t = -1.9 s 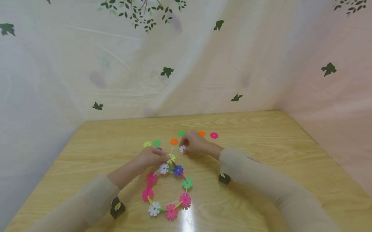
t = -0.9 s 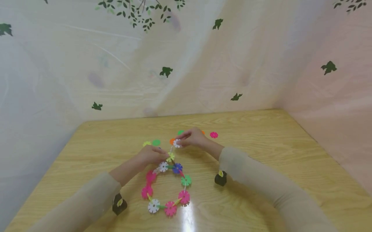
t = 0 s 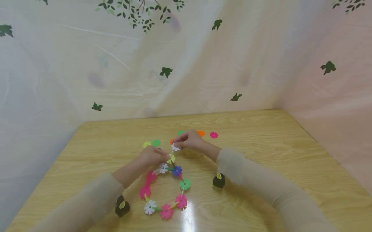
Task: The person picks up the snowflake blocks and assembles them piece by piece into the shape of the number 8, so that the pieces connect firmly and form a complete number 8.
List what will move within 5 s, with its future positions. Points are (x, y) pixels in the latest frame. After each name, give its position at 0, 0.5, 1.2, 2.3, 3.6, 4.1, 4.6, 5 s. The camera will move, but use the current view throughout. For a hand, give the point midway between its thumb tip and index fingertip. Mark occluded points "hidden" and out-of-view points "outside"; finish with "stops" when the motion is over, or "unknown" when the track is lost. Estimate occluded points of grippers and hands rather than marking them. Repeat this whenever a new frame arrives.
white snowflake block: (176, 148) (176, 150) (174, 148) (170, 153) (166, 149) stops
pink snowflake block: hidden hidden hidden (200, 142) (198, 146) (191, 153) (176, 146) (173, 143)
left hand: (169, 158) (171, 160) (170, 160) (169, 151) (164, 148) stops
right hand: (174, 144) (175, 146) (177, 145) (174, 150) (197, 147) (190, 150) (177, 146) (175, 142)

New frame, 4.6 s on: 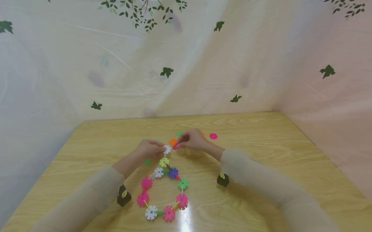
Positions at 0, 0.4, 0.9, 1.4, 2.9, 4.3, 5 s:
multicolored snowflake block ring assembly: (173, 173) (173, 173) (173, 174) (174, 173) (183, 171) stops
pink snowflake block: (176, 146) (173, 144) (171, 144) (171, 142) (168, 146) (170, 147) (171, 147)
pink snowflake block: (213, 136) (213, 136) (213, 136) (213, 136) hidden (191, 143) (175, 141)
right hand: (177, 146) (175, 142) (173, 143) (172, 141) (202, 134) (191, 141) (176, 137)

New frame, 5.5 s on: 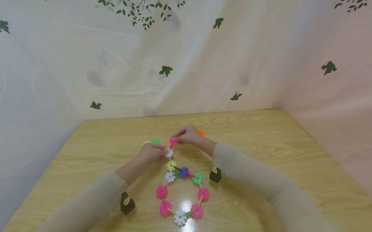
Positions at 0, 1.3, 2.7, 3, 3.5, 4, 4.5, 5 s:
white snowflake block: (169, 153) (169, 156) (162, 165) stops
pink snowflake block: (173, 141) (173, 143) (164, 152) stops
orange snowflake block: hidden hidden (171, 142) (172, 145) (173, 150) (172, 150) (169, 148) (168, 149)
right hand: (173, 138) (176, 141) (173, 142) (174, 145) (174, 149) (174, 148) (171, 147) (171, 147)

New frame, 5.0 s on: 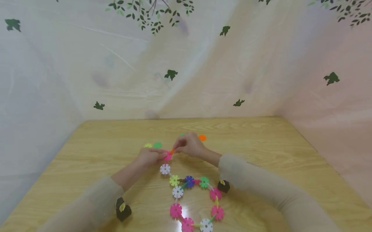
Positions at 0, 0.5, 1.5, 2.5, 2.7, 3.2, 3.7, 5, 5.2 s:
orange snowflake block: (202, 138) (202, 138) (202, 138) (204, 140) (204, 143) (193, 152) (181, 152) (177, 149) (175, 150)
right hand: (174, 150) (172, 151) (197, 138) (203, 141) (202, 143) (193, 149) (183, 149) (178, 146) (179, 147)

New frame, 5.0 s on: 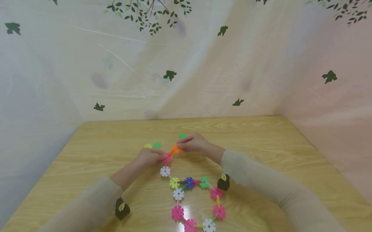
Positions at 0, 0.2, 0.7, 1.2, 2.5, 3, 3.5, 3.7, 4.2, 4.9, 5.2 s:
multicolored snowflake block ring assembly: (189, 183) (190, 184) (190, 185) (189, 184) (196, 172) (196, 173) stops
white snowflake block: (165, 171) (165, 173) (164, 174) (164, 175) (172, 184) (172, 186) stops
pink snowflake block: (167, 159) (166, 160) (164, 161) (164, 162) (163, 175) stops
orange snowflake block: (170, 153) (170, 154) (168, 155) (168, 155) (164, 168) stops
orange snowflake block: (176, 149) (175, 150) (173, 151) (172, 151) (165, 160) (166, 161) stops
blue snowflake block: (193, 139) (193, 139) (193, 139) (193, 139) (193, 139) (193, 139) (191, 144) (188, 147) (177, 155) (173, 155) (172, 157)
right hand: (178, 145) (179, 147) (178, 149) (181, 155) (197, 164) (194, 138) (193, 145) (190, 148) (180, 155) (174, 156) (174, 157)

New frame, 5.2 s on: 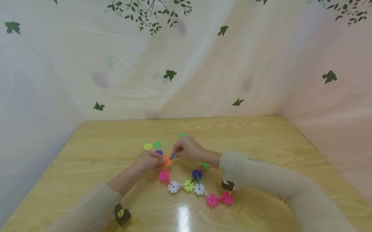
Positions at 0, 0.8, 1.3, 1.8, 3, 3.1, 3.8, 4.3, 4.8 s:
orange snowflake block: (168, 161) (165, 166) (164, 166) (164, 165) (164, 166) (164, 166) (165, 166) stops
green snowflake block: (182, 135) (182, 135) (182, 135) (181, 137) (178, 155) (178, 155) (176, 154) (175, 157) (175, 157)
right hand: (174, 157) (173, 156) (182, 134) (183, 137) (180, 152) (179, 153) (177, 152) (177, 155) (175, 155)

